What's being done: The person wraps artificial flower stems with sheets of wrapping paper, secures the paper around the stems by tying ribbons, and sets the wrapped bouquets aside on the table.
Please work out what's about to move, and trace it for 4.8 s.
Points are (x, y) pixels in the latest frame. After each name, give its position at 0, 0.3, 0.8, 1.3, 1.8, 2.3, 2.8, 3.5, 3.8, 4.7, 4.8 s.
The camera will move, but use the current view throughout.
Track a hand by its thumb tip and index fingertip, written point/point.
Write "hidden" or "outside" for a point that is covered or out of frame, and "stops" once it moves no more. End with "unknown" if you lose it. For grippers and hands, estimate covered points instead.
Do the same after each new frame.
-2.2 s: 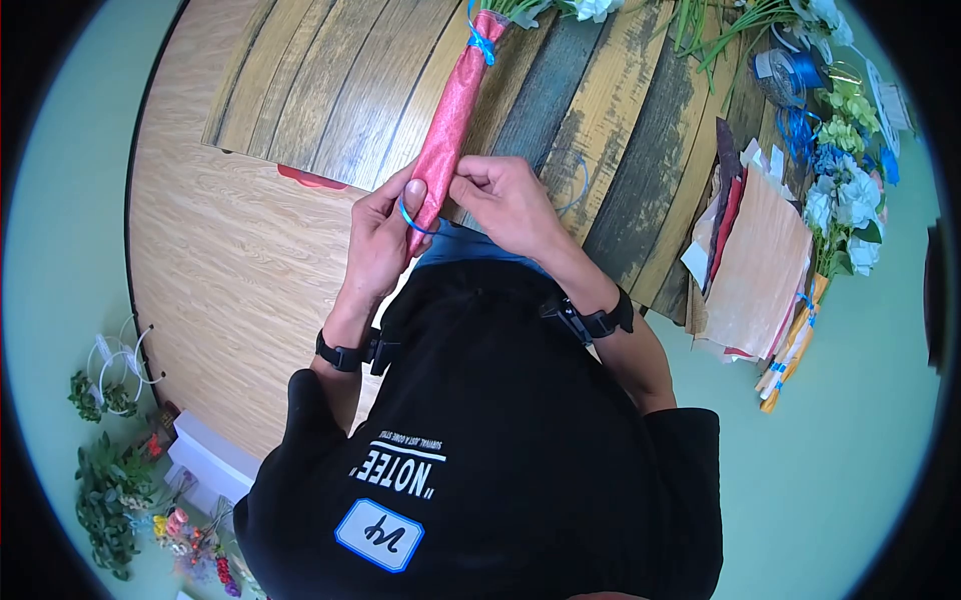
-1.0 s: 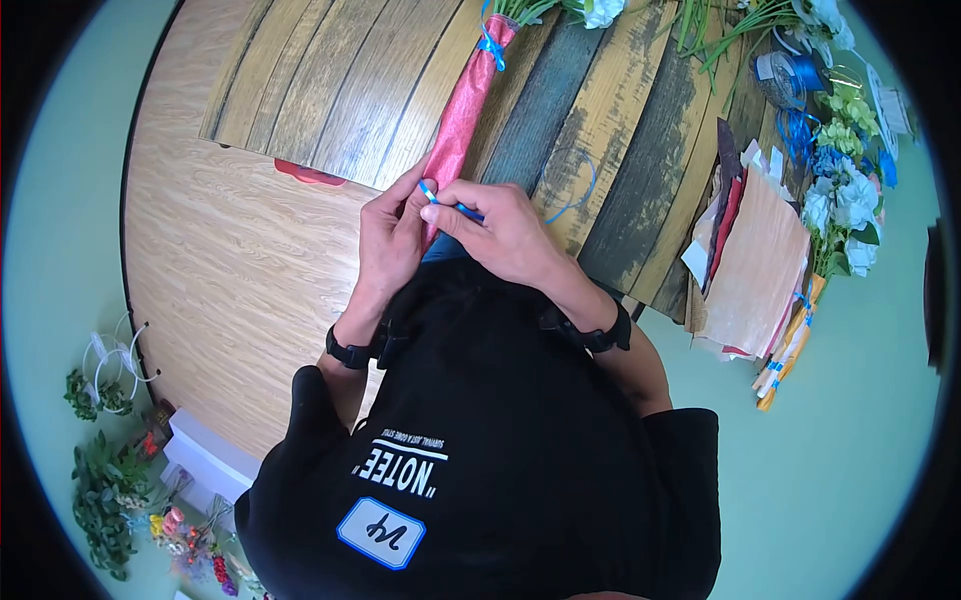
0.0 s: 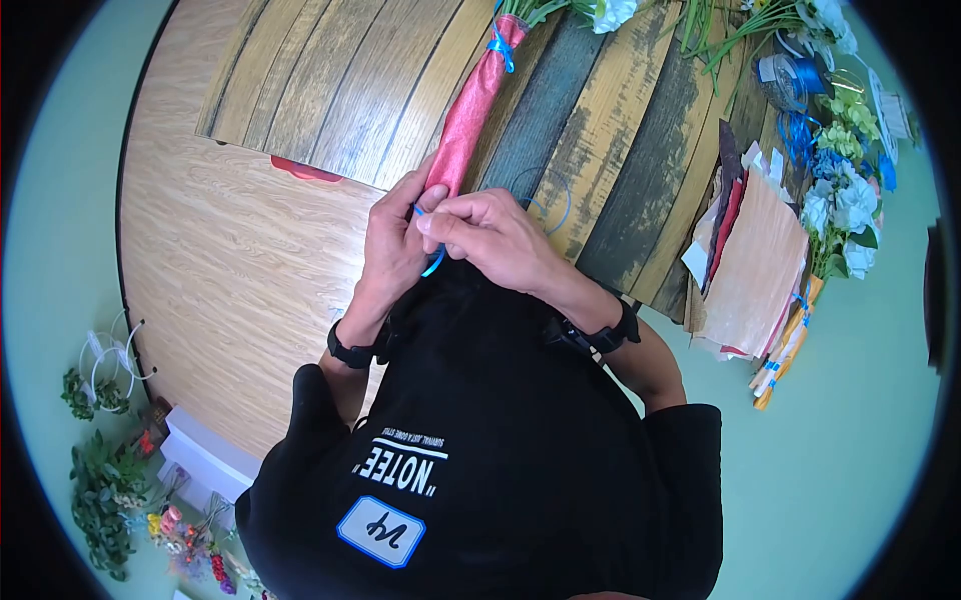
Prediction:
white flower bouquet wrapped in pink paper: (479, 90) (483, 89) (484, 88) (502, 97) (525, 94) (513, 88) (517, 85) (517, 98) (533, 95) (491, 80) (486, 79)
thin blue ribbon: (425, 216) (440, 191) (442, 212) (476, 203) (460, 219) (438, 198) (407, 173) (454, 124) (494, 126) (446, 206) (440, 200)
left hand: (441, 191)/(437, 153) (439, 192)/(440, 156) (438, 184)/(442, 159) (449, 191)/(451, 157) (461, 212)/(457, 191) (450, 201)/(415, 171) (439, 214)/(436, 172) (449, 208)/(444, 168) (454, 213)/(451, 168) (412, 185)/(419, 159) (404, 180)/(412, 156)
right hand: (423, 220)/(434, 251) (456, 199)/(457, 236) (467, 198)/(463, 215) (505, 226)/(519, 237) (400, 180)/(414, 196) (357, 152)/(373, 164) (329, 93)/(351, 91) (482, 168)/(467, 132) (443, 196)/(421, 181) (490, 241)/(496, 249) (497, 235)/(508, 249)

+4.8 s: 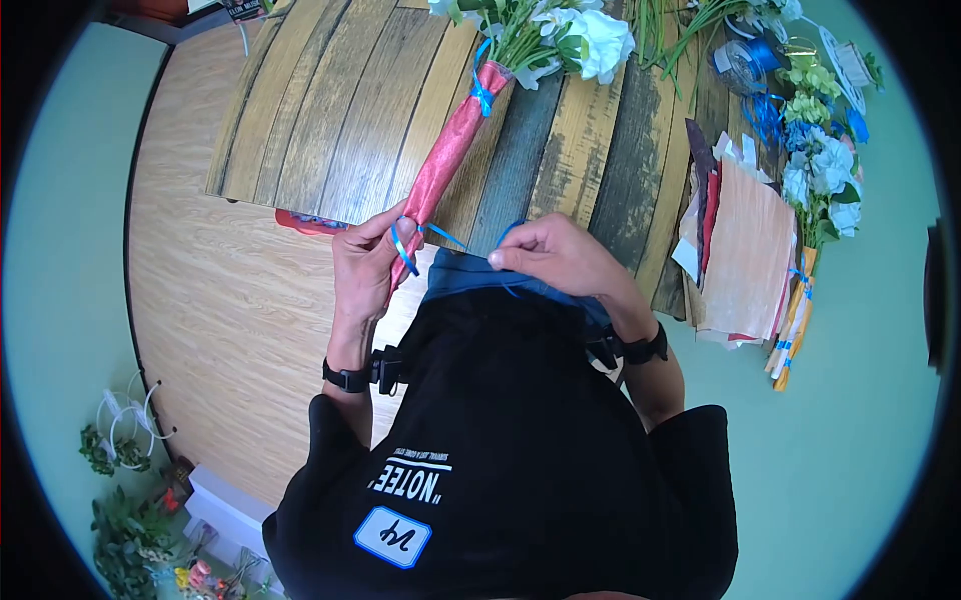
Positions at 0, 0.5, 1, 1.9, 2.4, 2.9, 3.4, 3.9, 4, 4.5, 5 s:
white flower bouquet wrapped in pink paper: (466, 122) (471, 121) (479, 117) (485, 116) (539, 158) (586, 151) (605, 176) (545, 216) (566, 203) (575, 180) (584, 176)
thin blue ribbon: (440, 234) (455, 231) (429, 227) (451, 223) (481, 269) (481, 243) (470, 217) (468, 203) (466, 179) (481, 178) (473, 248)
left hand: (406, 219)/(410, 199) (409, 214)/(417, 199) (413, 207)/(425, 193) (431, 214)/(423, 183) (457, 245)/(471, 206) (469, 248)/(479, 222) (472, 256)/(494, 222) (489, 268)/(502, 234) (478, 267)/(497, 235) (487, 267)/(496, 225) (485, 263)/(490, 221)
right hand: (494, 259)/(507, 271) (493, 240)/(493, 234) (434, 217)/(421, 212) (467, 241)/(469, 249) (488, 243)/(492, 264) (456, 187)/(459, 216) (412, 144)/(417, 168) outside/(431, 29) (459, 21)/(463, 41) (535, 234)/(518, 208) (489, 247)/(473, 232)

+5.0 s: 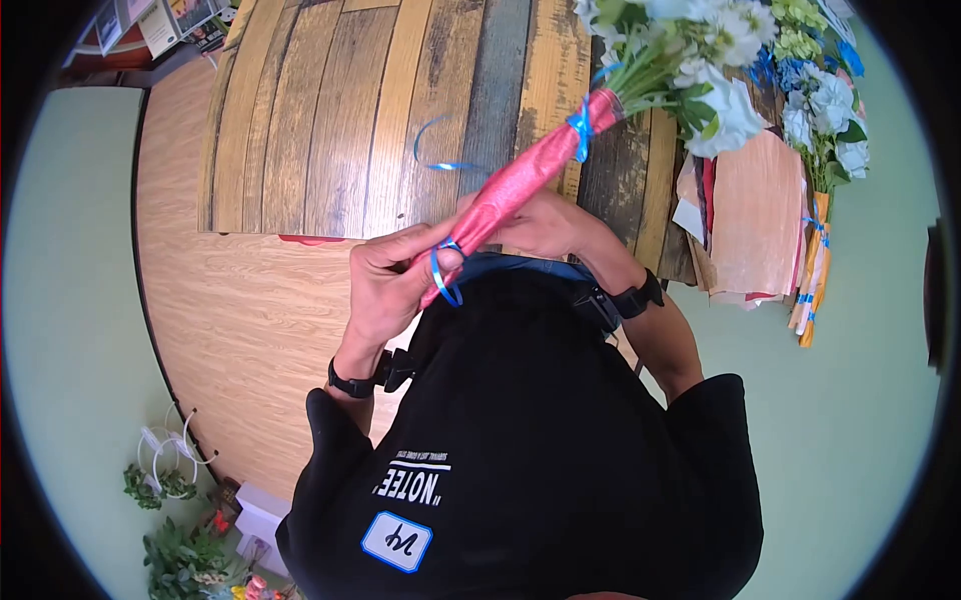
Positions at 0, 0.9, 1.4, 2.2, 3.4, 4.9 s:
white flower bouquet wrapped in pink paper: (553, 151) (543, 126) (598, 141) (575, 181) (558, 142) (632, 156)
thin blue ribbon: (449, 246) (485, 216) (507, 238) (474, 181) (463, 230) (503, 199)
left hand: (461, 261)/(461, 216) (475, 223)/(475, 180) (494, 232)/(498, 195) (499, 247)/(512, 213) (475, 237)/(472, 201) (500, 240)/(521, 212)
right hand: (466, 242)/(449, 229) (499, 227)/(496, 241) (493, 188)/(487, 216) (443, 5)/(427, 36) (485, 222)/(478, 216) (496, 145)/(494, 175)

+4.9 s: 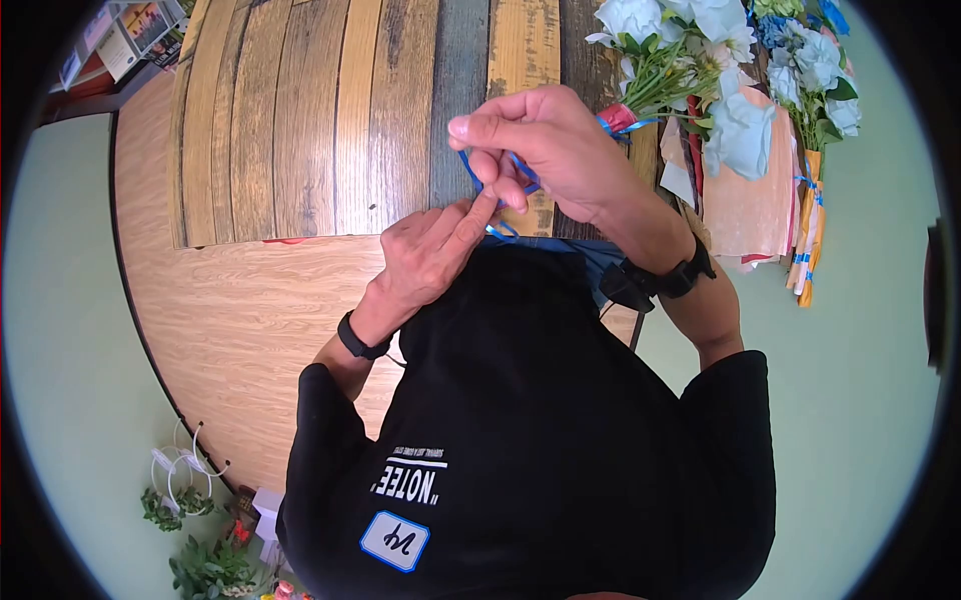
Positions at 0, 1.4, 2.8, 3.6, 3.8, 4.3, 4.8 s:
white flower bouquet wrapped in pink paper: (613, 120) (497, 70) (604, 129) (528, 86) (527, 84) (524, 81) (494, 64)
thin blue ribbon: (475, 178) (461, 175) (467, 145) (462, 178) (454, 183) (454, 179) (448, 165)
left hand: (478, 221)/(496, 191) (426, 179)/(420, 151) (482, 215)/(512, 181) (458, 185)/(455, 161) (442, 184)/(451, 163) (424, 174)/(454, 156) (410, 150)/(446, 161)
right hand: (460, 121)/(461, 154) (497, 198)/(489, 208) (422, 114)/(422, 146) (534, 150)/(511, 127) (474, 159)/(445, 150) (489, 175)/(482, 212) (484, 167)/(475, 195)

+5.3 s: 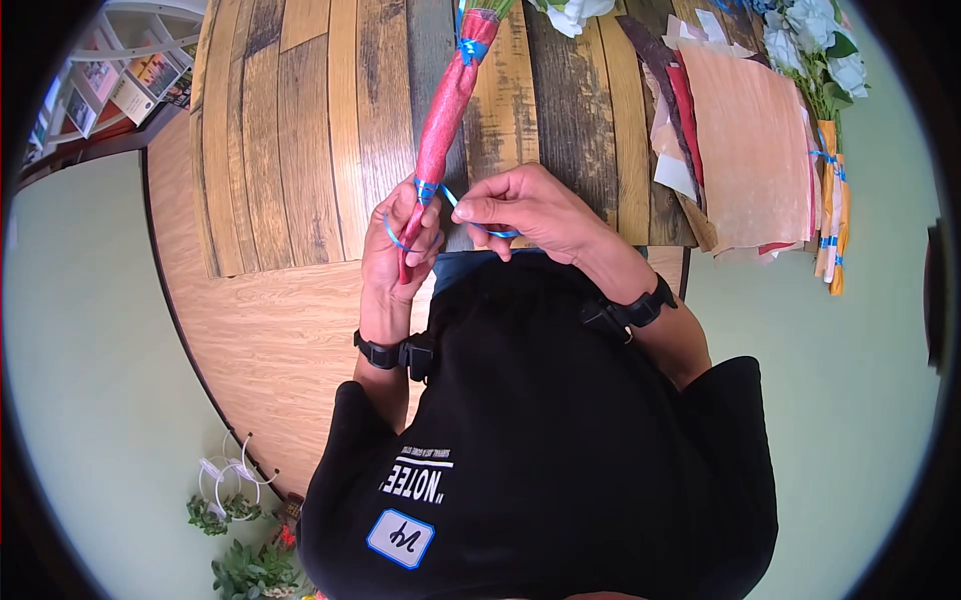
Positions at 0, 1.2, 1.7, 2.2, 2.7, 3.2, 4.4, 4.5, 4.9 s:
white flower bouquet wrapped in pink paper: (456, 84) (521, 114) (534, 114) (530, 117) (528, 114) (524, 116) (531, 120) stops
thin blue ribbon: (429, 190) (488, 228) (512, 208) (516, 216) (512, 204) (512, 213) (523, 206) stops
left hand: (394, 179)/(423, 205) (492, 210)/(493, 190) (500, 214)/(506, 198) (534, 205)/(543, 188) (493, 210)/(520, 167) (498, 217)/(514, 193) (513, 210)/(513, 213) (515, 214)/(512, 216) (517, 218)/(512, 216)
right hand: (462, 208)/(463, 227) (508, 197)/(497, 199) (528, 208)/(523, 203) (518, 227)/(515, 204) (521, 215)/(517, 206) (518, 218)/(517, 206) (530, 219)/(532, 205) (530, 220)/(531, 201) (535, 217)/(528, 198)

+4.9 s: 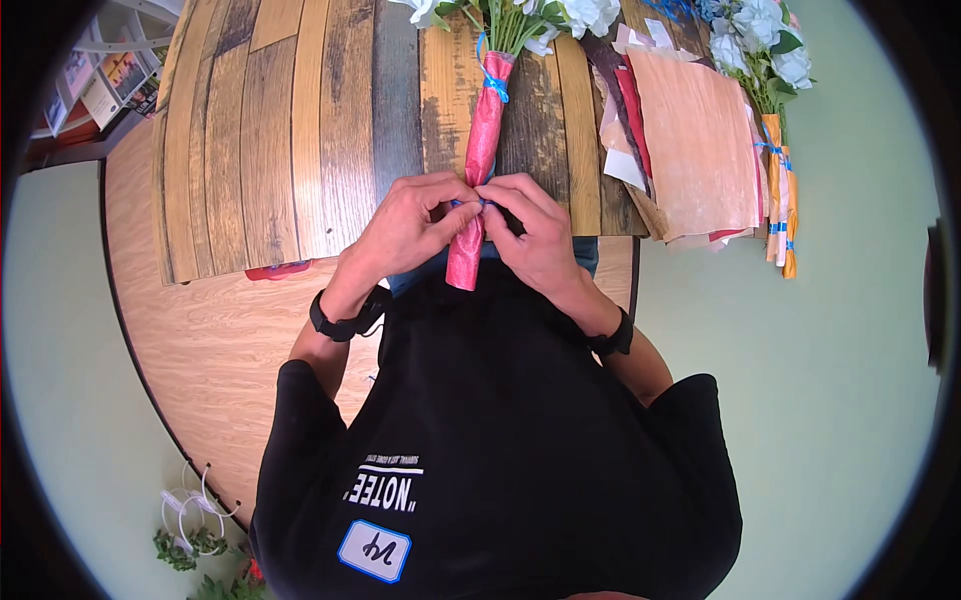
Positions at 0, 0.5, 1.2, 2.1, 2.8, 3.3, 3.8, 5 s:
white flower bouquet wrapped in pink paper: (488, 114) (488, 113) (489, 115) (492, 115) (491, 116) (490, 116) (491, 116) (512, 118)
thin blue ribbon: (479, 202) (483, 205) (484, 200) (485, 201) (486, 207) (480, 206) (480, 205) (498, 209)
left hand: (474, 207)/(469, 206) (472, 203)/(468, 208) (473, 199)/(474, 207) (480, 190)/(483, 198) (475, 207)/(478, 207) (457, 202)/(458, 198) (434, 200)/(431, 195) (490, 199)/(497, 185)
right hand: (491, 206)/(484, 186) (494, 207)/(489, 199) (493, 203)/(499, 192) (492, 207)/(498, 193) (493, 220)/(503, 214) (516, 219)/(532, 236) (530, 219)/(546, 237) (513, 210)/(508, 197)

